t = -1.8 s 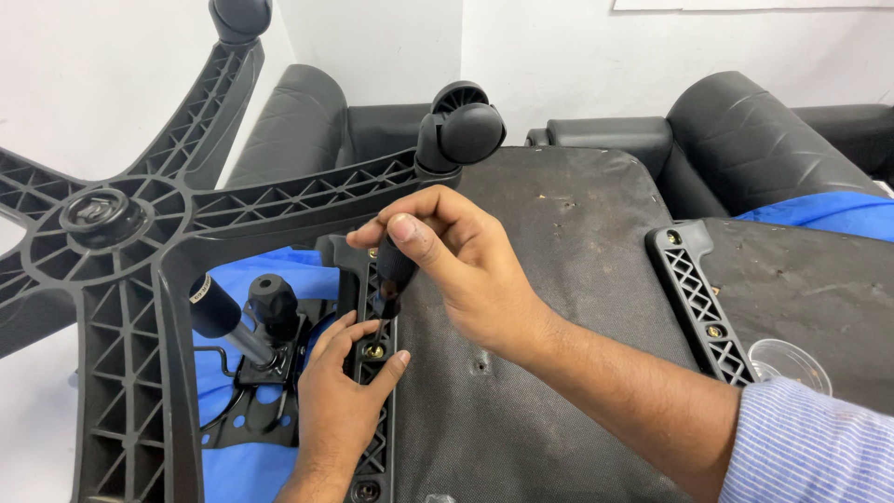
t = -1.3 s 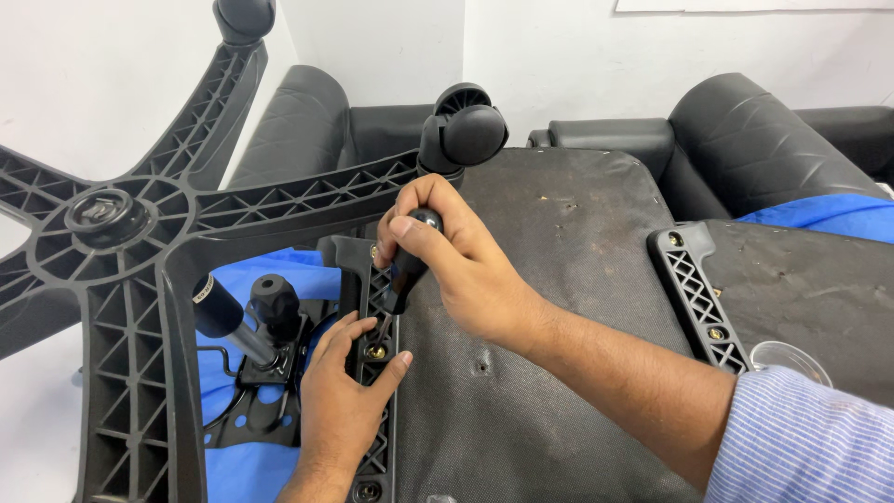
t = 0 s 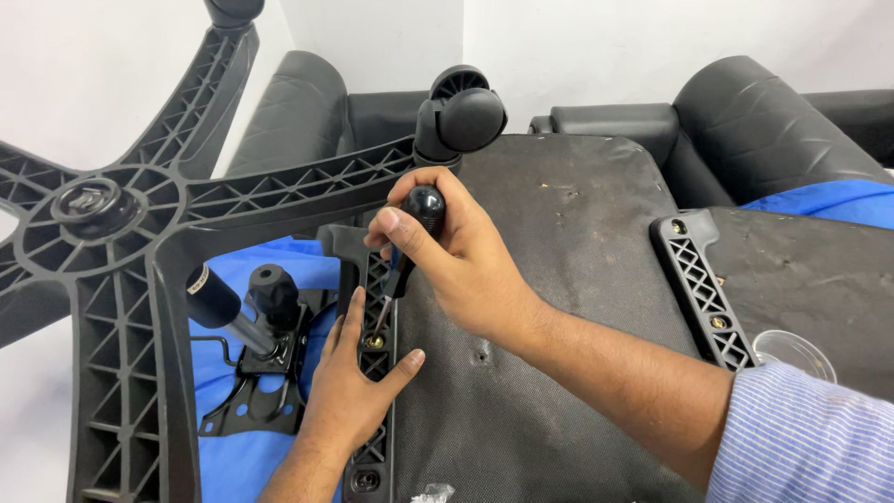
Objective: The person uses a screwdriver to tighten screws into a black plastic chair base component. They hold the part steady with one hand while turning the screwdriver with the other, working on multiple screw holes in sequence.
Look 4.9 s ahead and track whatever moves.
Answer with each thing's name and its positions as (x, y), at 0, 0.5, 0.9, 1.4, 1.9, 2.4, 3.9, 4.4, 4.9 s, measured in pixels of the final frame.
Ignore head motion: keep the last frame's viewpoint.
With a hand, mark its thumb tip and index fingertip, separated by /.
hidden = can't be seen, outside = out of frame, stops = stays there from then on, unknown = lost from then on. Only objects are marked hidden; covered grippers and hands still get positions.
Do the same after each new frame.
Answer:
black-handled screwdriver: (400, 271) (380, 268) (389, 258) (384, 257) (397, 259) (385, 262) (388, 253) (390, 255) (386, 261)
left hand: (426, 356)/(354, 284) (416, 359)/(355, 285) (412, 357)/(352, 283) (410, 357)/(351, 285) (415, 355)/(351, 282) (411, 358)/(351, 290) (403, 334)/(357, 321) (409, 361)/(344, 326) (406, 364)/(346, 325)
right hand: (391, 215)/(389, 205) (359, 261)/(365, 241) (368, 234)/(383, 186) (351, 236)/(372, 204) (381, 232)/(392, 208) (363, 246)/(375, 225) (368, 243)/(383, 218) (345, 240)/(382, 234) (371, 270)/(382, 254)

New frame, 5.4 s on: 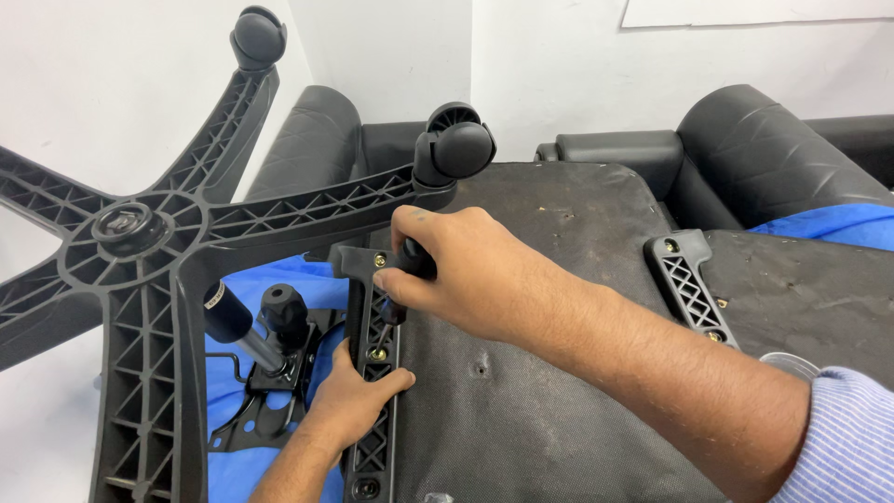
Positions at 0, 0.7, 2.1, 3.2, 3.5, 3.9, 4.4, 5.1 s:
right hand: (387, 282)/(406, 265) (394, 305)/(408, 280) (395, 301)/(416, 276) (396, 311)/(405, 282) (393, 299)/(426, 263) (396, 300)/(419, 278) (383, 306)/(408, 277) (389, 306)/(412, 284)

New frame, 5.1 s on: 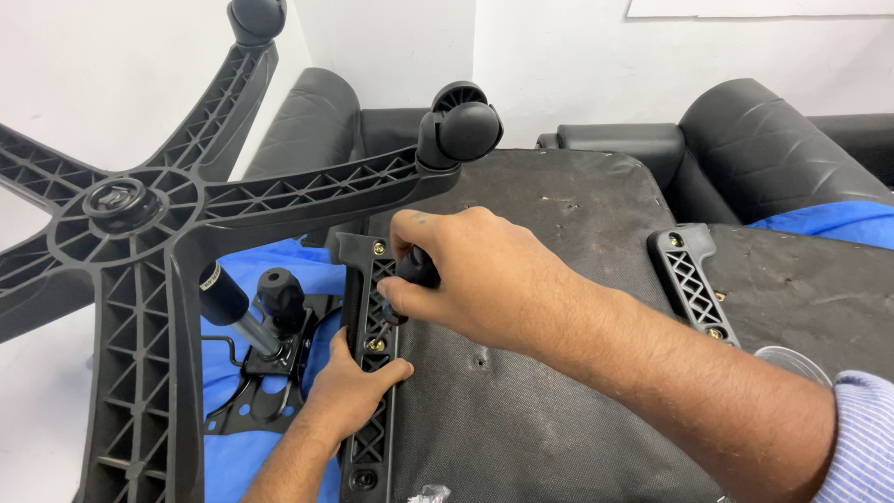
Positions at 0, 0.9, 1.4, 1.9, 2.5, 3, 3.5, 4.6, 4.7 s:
black-handled screwdriver: (404, 282) (406, 282) (415, 283) (419, 284) (408, 302) (409, 290) (398, 276) (413, 281) (411, 281)
right hand: (387, 292)/(411, 271) (394, 295)/(411, 276) (401, 285)/(421, 264) (410, 278)/(438, 261) (392, 331)/(403, 298) (405, 304)/(415, 274) (381, 271)/(392, 219) (415, 251)/(427, 225) (409, 254)/(414, 234)

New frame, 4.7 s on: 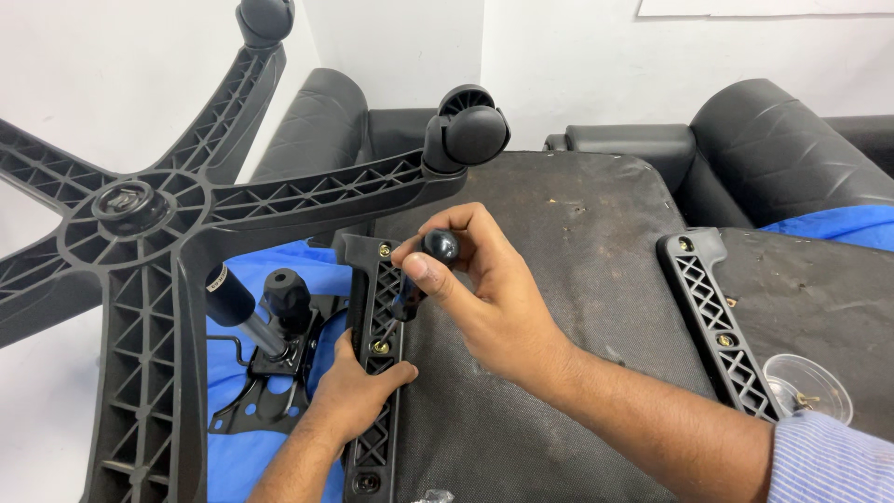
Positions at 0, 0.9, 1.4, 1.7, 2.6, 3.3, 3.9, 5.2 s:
left hand: (413, 374)/(352, 331) (413, 374)/(353, 331) (416, 375)/(352, 332) (407, 357)/(360, 332) (364, 337)/(361, 342) (368, 324)/(360, 346) unknown
right hand: (415, 260)/(420, 239) (445, 245)/(422, 253) (457, 231)/(419, 239) (456, 234)/(424, 241) (453, 253)/(419, 254) (413, 264)/(414, 249) (398, 285)/(414, 250) (384, 298)/(403, 257)

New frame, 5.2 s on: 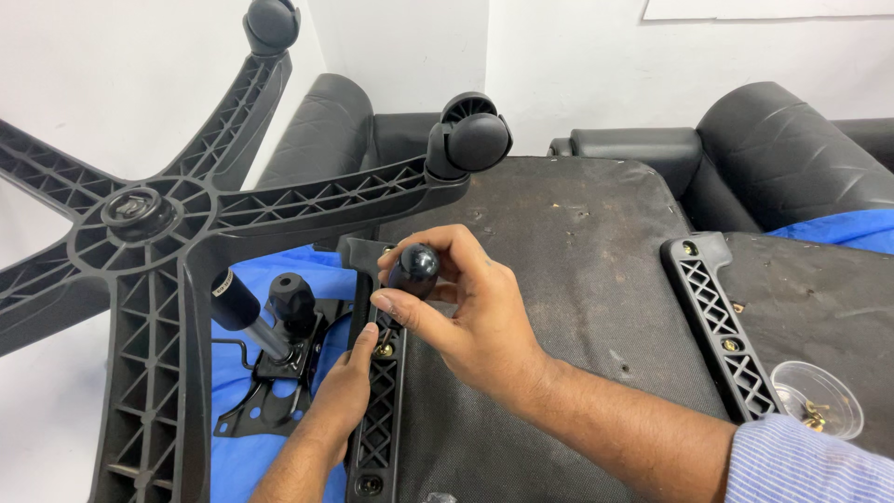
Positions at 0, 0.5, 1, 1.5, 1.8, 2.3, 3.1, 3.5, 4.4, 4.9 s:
black-handled screwdriver: (402, 291) (404, 285) (417, 257) (425, 232) (426, 229) (428, 264) (404, 274) (393, 271) (387, 272) (381, 273)
left hand: (370, 328)/(363, 347) (369, 326)/(361, 343) (369, 325)/(360, 344) (372, 329)/(364, 346) (372, 328)/(365, 347) (369, 326)/(363, 345) (370, 326)/(360, 348) (369, 326)/(363, 346) (390, 343)/(389, 333) (421, 367)/(347, 319)
right hand: (385, 299)/(404, 258) (393, 288)/(395, 233) (399, 273)/(387, 270) (409, 236)/(415, 263) (408, 230)/(408, 243) (408, 284)/(406, 269) (384, 298)/(384, 286) (376, 292)/(374, 287) (407, 199)/(364, 204) (371, 227)/(362, 256)

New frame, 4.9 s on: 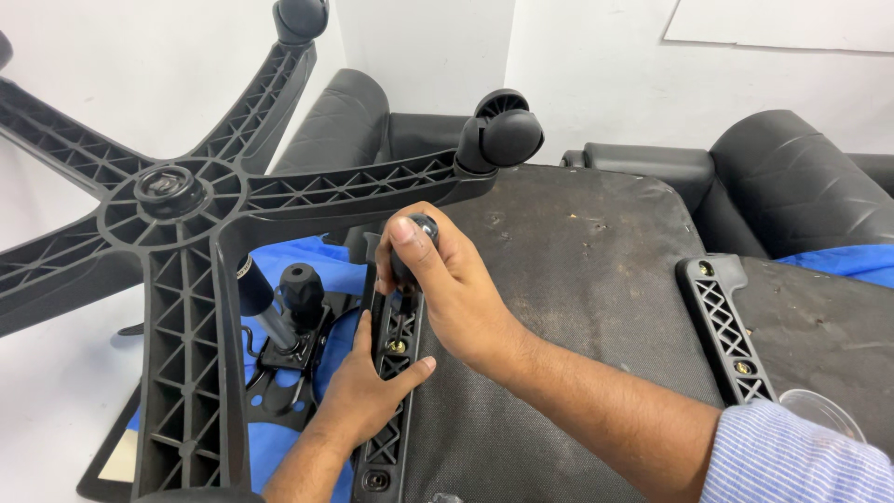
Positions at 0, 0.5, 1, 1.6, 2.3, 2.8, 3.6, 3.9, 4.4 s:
right hand: (403, 226)/(388, 253) (412, 228)/(398, 248) (396, 234)/(401, 238) (401, 253)/(399, 234) (387, 259)/(408, 221) (389, 271)/(408, 210) (395, 270)/(410, 188) (394, 274)/(396, 203) (387, 276)/(384, 206)

